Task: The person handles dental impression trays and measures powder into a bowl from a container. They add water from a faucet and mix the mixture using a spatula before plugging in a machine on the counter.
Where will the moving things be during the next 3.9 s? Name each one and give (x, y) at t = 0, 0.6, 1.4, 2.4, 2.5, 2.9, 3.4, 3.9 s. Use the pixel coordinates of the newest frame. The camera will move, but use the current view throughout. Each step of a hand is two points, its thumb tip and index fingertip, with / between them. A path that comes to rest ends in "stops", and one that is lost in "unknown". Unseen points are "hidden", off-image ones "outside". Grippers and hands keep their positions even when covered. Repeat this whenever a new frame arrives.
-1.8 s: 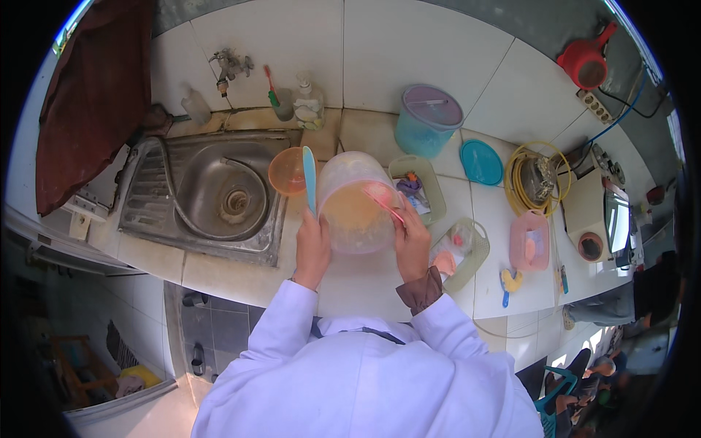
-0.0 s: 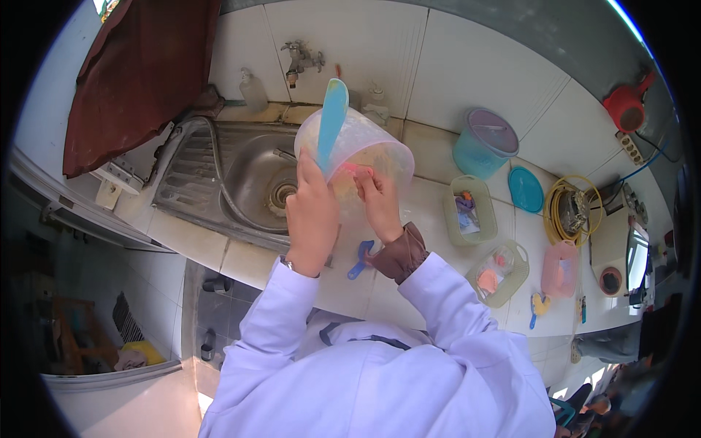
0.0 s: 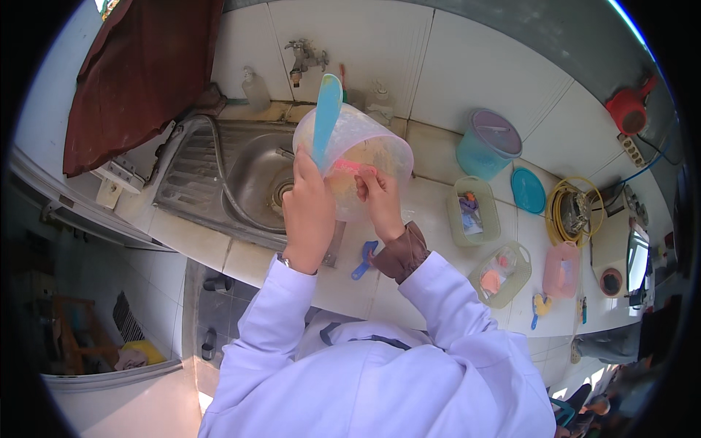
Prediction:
translucent pink powder container: (355, 157) (299, 156) (284, 166) (292, 163) (292, 159) (314, 143) (399, 152) (338, 157)
pink measuring scoop: (349, 166) (311, 153) (371, 176) (403, 183) (412, 177) (352, 145) (390, 155) (370, 150)
light blue spatula: (325, 127) (259, 123) (242, 144) (241, 146) (239, 144) (263, 111) (352, 117) (287, 118)
left hand: (323, 179)/(301, 149) (262, 155)/(255, 154) (249, 169)/(245, 169) (256, 170)/(252, 167) (255, 168)/(252, 163) (273, 147)/(270, 137) (349, 166)/(342, 136) (295, 160)/(286, 154)
right hand: (360, 171)/(353, 182) (349, 161)/(342, 168) (382, 211)/(375, 191) (428, 209)/(419, 207) (438, 209)/(428, 208) (404, 164)/(389, 158) (388, 182)/(386, 168) (413, 153)/(400, 151)

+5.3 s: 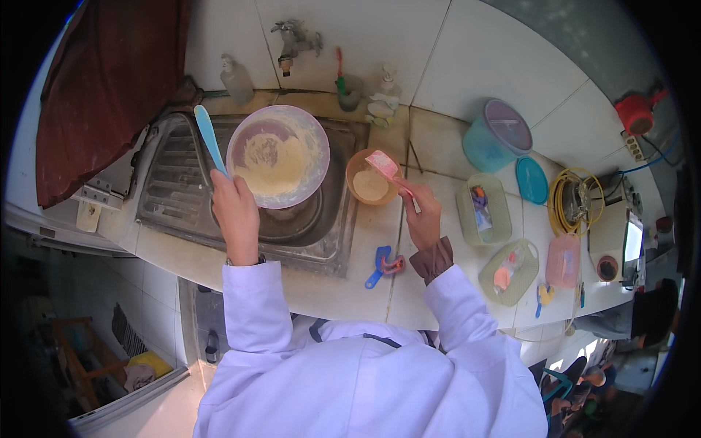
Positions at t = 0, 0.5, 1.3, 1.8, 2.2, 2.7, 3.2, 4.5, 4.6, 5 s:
translucent pink powder container: (278, 157) (284, 154) (339, 133) (292, 160) (433, 140) (440, 114) (450, 117) stops
pink measuring scoop: (386, 168) (393, 169) (438, 139) (397, 161) (447, 115) stops
light blue spatula: (211, 143) (215, 138) (251, 104) (202, 149) (359, 89) (388, 88) (433, 115) (432, 219) stops
left hand: (234, 176)/(229, 180) (239, 173)/(233, 177) (282, 150)/(273, 154) (244, 187)/(236, 193) (385, 137)/(376, 138) (421, 111)/(409, 113) (461, 153)/(441, 151) (396, 264)/(397, 274) (400, 239)/(394, 262) (465, 270)/(444, 297)
right hand: (404, 191)/(402, 180) (414, 191)/(409, 182) (495, 175)/(481, 160) (441, 184)/(431, 174) (479, 179)/(481, 159) (512, 251)/(513, 238) (505, 232)/(495, 216) (536, 246)/(545, 228) (556, 273)/(562, 257) (597, 303)/(602, 293)

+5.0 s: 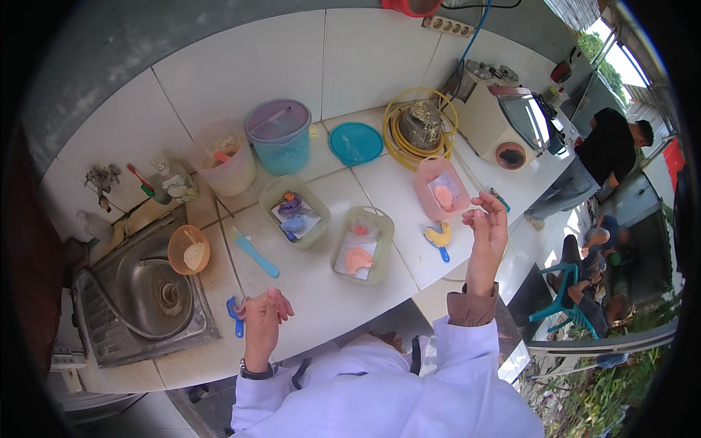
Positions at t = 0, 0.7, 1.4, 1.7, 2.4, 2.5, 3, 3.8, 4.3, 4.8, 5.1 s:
round teal lid: (356, 143) (356, 143) (356, 143) (356, 143) (356, 143) (356, 143) (356, 143) (348, 148) (346, 141) (240, 104) (206, 147)
pink plastic basket: (441, 189) (434, 186) (412, 192) stops
blue impression tray with yellow cast: (439, 238) (439, 238) (439, 238) (439, 238) (459, 193) (440, 180) (394, 191) (344, 126) stops
green basket with pink dental mold: (363, 245) (363, 245) (363, 245) (363, 245) (363, 245) (363, 245) (363, 245) (369, 236) stops
left hand: (269, 287)/(279, 317) (317, 281)/(309, 285) (328, 262)/(321, 273) (328, 264)/(322, 274) (320, 244)/(314, 251) (321, 243)/(315, 249) (329, 281)/(323, 287) (353, 276)/(344, 272) (348, 267)/(344, 275) (270, 317)/(272, 311) (243, 340)/(246, 333)
right hand: (479, 210)/(481, 194) (458, 200)/(448, 199) (436, 195)/(424, 194) (445, 205)/(451, 198) (460, 213)/(454, 185) (446, 199)/(435, 171) (399, 203)/(392, 179) (351, 133)/(352, 127) (355, 112)/(352, 111) (257, 78)/(258, 78) (233, 152)/(226, 148)

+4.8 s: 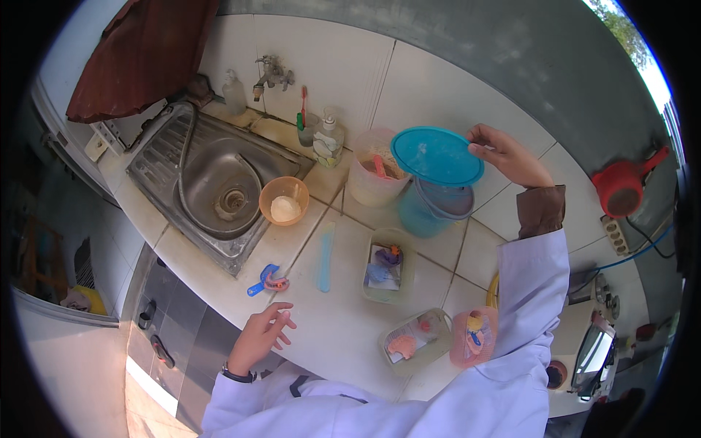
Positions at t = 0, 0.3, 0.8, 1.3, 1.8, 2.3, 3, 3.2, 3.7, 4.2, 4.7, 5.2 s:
round teal lid: (437, 155) (376, 148) (383, 153) stops
pink plastic basket: (474, 336) (473, 333) (472, 327) (470, 322) (470, 250) (482, 247) stops
green basket with pink dental mold: (416, 341) (416, 341) (416, 341) (413, 337) (432, 310) (443, 265) stops
black power plug with cord: hidden hidden hidden hidden hidden hidden (603, 266) (585, 276) (585, 291) (628, 257) (619, 243) (616, 240)
left hand: (287, 315)/(291, 309) (249, 304)/(256, 300) (332, 336)/(334, 327) (365, 339)/(369, 330) (390, 329)/(390, 319) (410, 285)/(409, 285) (531, 322)/(526, 319) (574, 299)/(571, 282) (571, 299)/(572, 280) (499, 316)/(502, 301) (471, 315)/(472, 307) (469, 318)/(472, 310)
right hand: (468, 149)/(467, 148) (391, 175)/(389, 166) (454, 247)/(463, 228) (475, 343)/(470, 336) (476, 261)/(463, 262) (552, 314)/(545, 316) (597, 285)/(596, 282) (585, 289)/(584, 287) (579, 297)/(589, 284) (614, 248)/(616, 248) (607, 229)/(605, 235) (608, 225)/(603, 225)

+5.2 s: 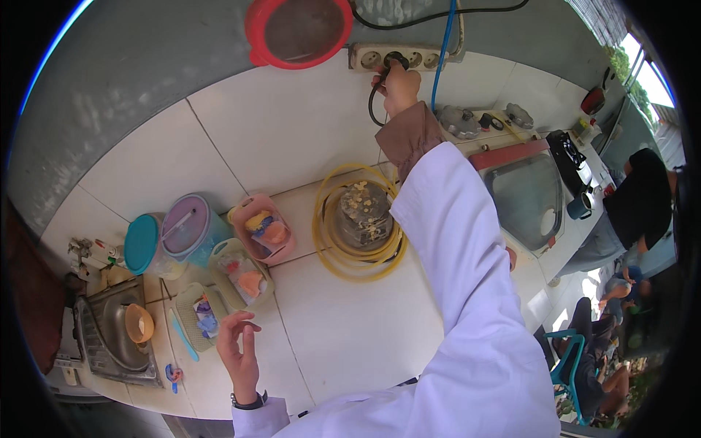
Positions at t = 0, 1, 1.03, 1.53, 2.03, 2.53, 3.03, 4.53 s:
round plaster-spattered dental vibrator: (364, 215) (364, 215) (364, 215) (364, 215) (364, 215) (364, 215) (363, 215) (347, 274)
coiled yellow hose: (360, 222) (360, 222) (360, 222) (360, 222) (360, 222) (360, 222) (361, 223) (352, 276)
left hand: (249, 327)/(247, 318) (237, 328)/(237, 320) (237, 326)/(237, 319) (254, 337)/(256, 333) (235, 366)/(238, 361) (247, 334)/(250, 328) (255, 350)/(253, 338) (319, 306)/(303, 289)
right hand: (391, 58)/(387, 65) (403, 40)/(412, 45) (403, 30)/(411, 35) (405, 19)/(412, 18) (403, 18)/(407, 13) (406, 17)/(416, 9) (353, 205)/(377, 177) (389, 227)/(389, 222)

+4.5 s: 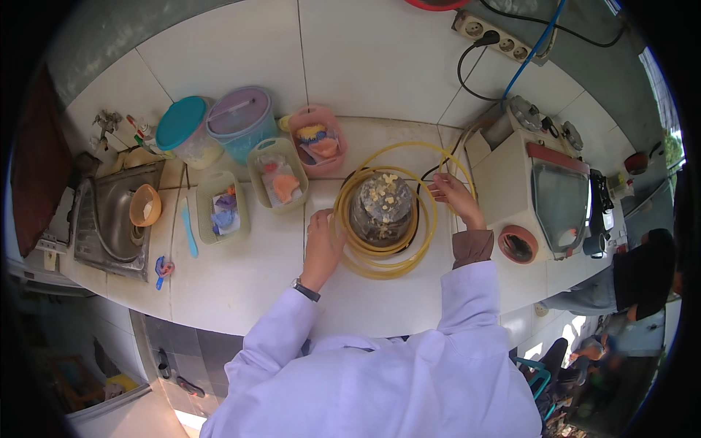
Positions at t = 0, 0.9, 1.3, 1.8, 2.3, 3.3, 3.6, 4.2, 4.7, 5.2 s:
left hand: (344, 232)/(334, 210) (342, 226)/(332, 202) (329, 245)/(325, 225) (298, 256)/(294, 237) (294, 263)/(289, 245) (283, 275)/(277, 259) (292, 268)/(287, 252) (287, 266)/(284, 252) (225, 295)/(223, 286) (147, 284)/(140, 272)
right hand: (434, 178)/(431, 176) (436, 201)/(440, 208) (378, 234)/(379, 242) (388, 233)/(380, 235) (382, 237)/(375, 247) (363, 217)/(366, 192) (359, 231)/(358, 205) (355, 224)/(356, 203) (352, 223)/(352, 213) (262, 286)/(256, 264)

